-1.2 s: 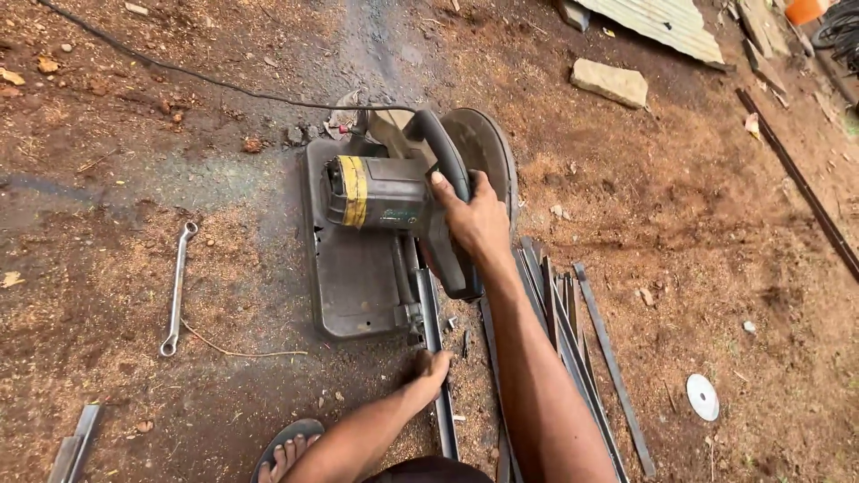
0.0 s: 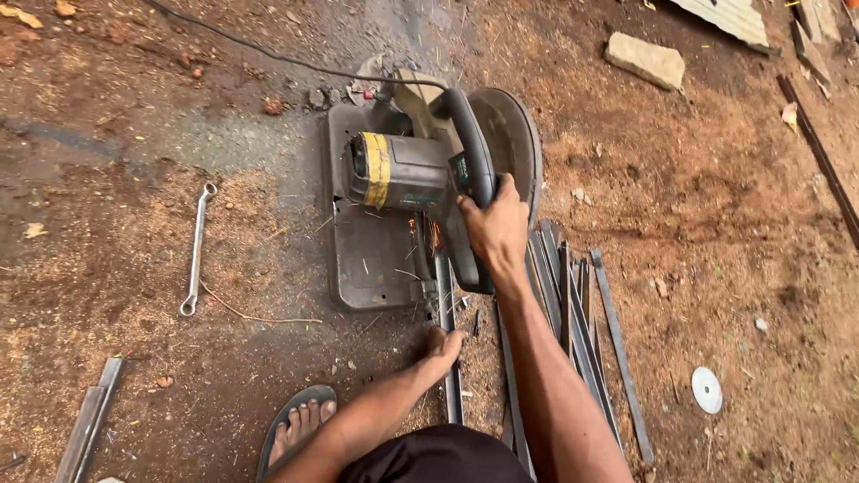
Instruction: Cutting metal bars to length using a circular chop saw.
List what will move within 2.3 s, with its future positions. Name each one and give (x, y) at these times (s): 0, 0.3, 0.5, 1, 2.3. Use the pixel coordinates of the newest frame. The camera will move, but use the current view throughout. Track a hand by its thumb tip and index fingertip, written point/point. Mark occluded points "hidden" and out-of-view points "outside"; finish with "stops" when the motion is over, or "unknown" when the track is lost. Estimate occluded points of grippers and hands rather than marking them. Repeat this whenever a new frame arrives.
right hand: (460, 193)/(490, 182) (459, 196)/(486, 184) (461, 199)/(483, 188) (461, 203)/(485, 187) (463, 213)/(487, 194)

